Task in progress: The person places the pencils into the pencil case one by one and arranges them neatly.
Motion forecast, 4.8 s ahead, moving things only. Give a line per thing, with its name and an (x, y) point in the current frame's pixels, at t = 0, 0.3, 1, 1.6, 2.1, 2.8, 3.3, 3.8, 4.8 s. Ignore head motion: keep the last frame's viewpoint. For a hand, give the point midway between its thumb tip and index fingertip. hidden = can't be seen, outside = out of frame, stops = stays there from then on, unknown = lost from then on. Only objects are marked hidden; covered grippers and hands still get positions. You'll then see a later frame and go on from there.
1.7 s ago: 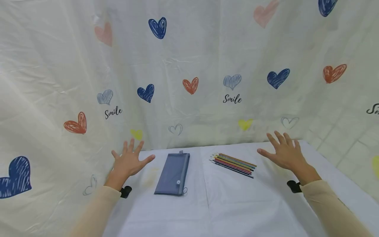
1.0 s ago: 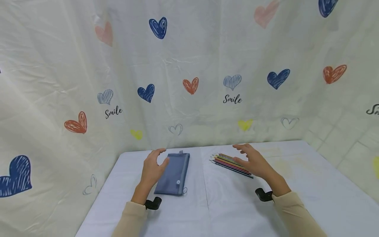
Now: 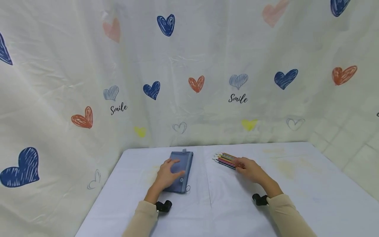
dark blue pencil: (235, 169) (235, 169) (234, 174) (233, 176) (233, 174) (228, 172) (221, 171) (212, 171) (196, 173)
left hand: (187, 167) (189, 169) (192, 173) stops
right hand: (239, 167) (240, 169) (239, 175) (238, 176) (237, 174) (232, 170) (226, 170) (217, 170) (201, 170)

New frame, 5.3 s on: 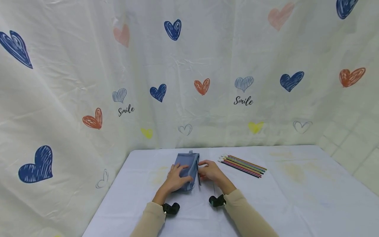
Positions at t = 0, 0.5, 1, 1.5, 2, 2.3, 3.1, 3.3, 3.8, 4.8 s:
right hand: (203, 169) (202, 169) (201, 169) (213, 164) (234, 162) (241, 164) (245, 172) (245, 173) stops

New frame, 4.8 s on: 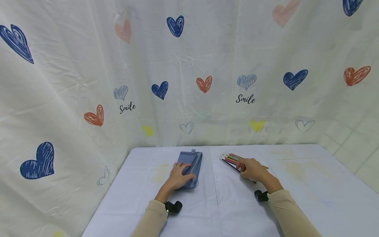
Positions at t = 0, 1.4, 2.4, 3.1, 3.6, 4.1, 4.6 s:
navy-black pencil: (239, 171) (226, 168) (213, 174) (207, 171) (206, 171) stops
right hand: (245, 173) (231, 169) (218, 175) (211, 170) (210, 170) (209, 169) (207, 169)

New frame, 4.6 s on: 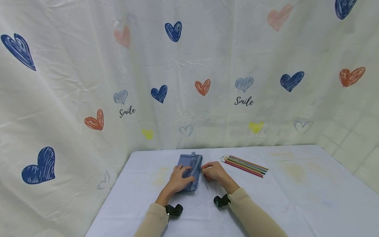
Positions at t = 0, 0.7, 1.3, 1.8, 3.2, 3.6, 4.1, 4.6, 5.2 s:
navy-black pencil: (204, 174) (200, 176) (196, 177) hidden hidden hidden hidden hidden hidden
right hand: (207, 171) (203, 171) (201, 171) (200, 173) (240, 165) (245, 168) (245, 171) stops

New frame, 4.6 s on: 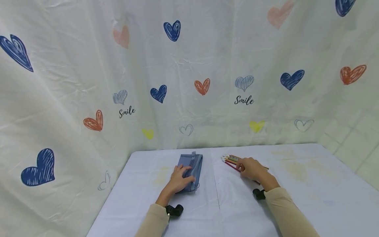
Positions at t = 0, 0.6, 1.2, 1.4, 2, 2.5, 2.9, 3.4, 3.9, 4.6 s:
red pencil: (242, 172) (240, 172) (234, 165) (232, 165) (228, 166) (222, 169) (216, 173) (207, 174) (205, 175) (201, 176)
right hand: (245, 172) (244, 171) (238, 164) (236, 163) (232, 163) (226, 165) (220, 170) (211, 171) (208, 170) (204, 169)

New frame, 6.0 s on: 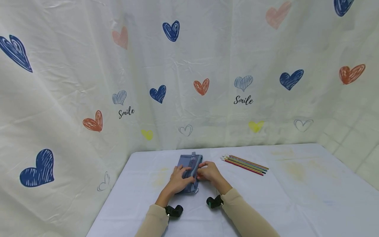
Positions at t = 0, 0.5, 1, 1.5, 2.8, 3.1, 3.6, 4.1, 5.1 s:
red pencil: (243, 168) (243, 168) (243, 168) (243, 168) (243, 168) (243, 170) (242, 172) (239, 172) (232, 170)
right hand: (203, 170) (213, 165) (235, 162) (246, 162) (249, 170) (249, 171) (248, 172) (244, 172) (237, 170)

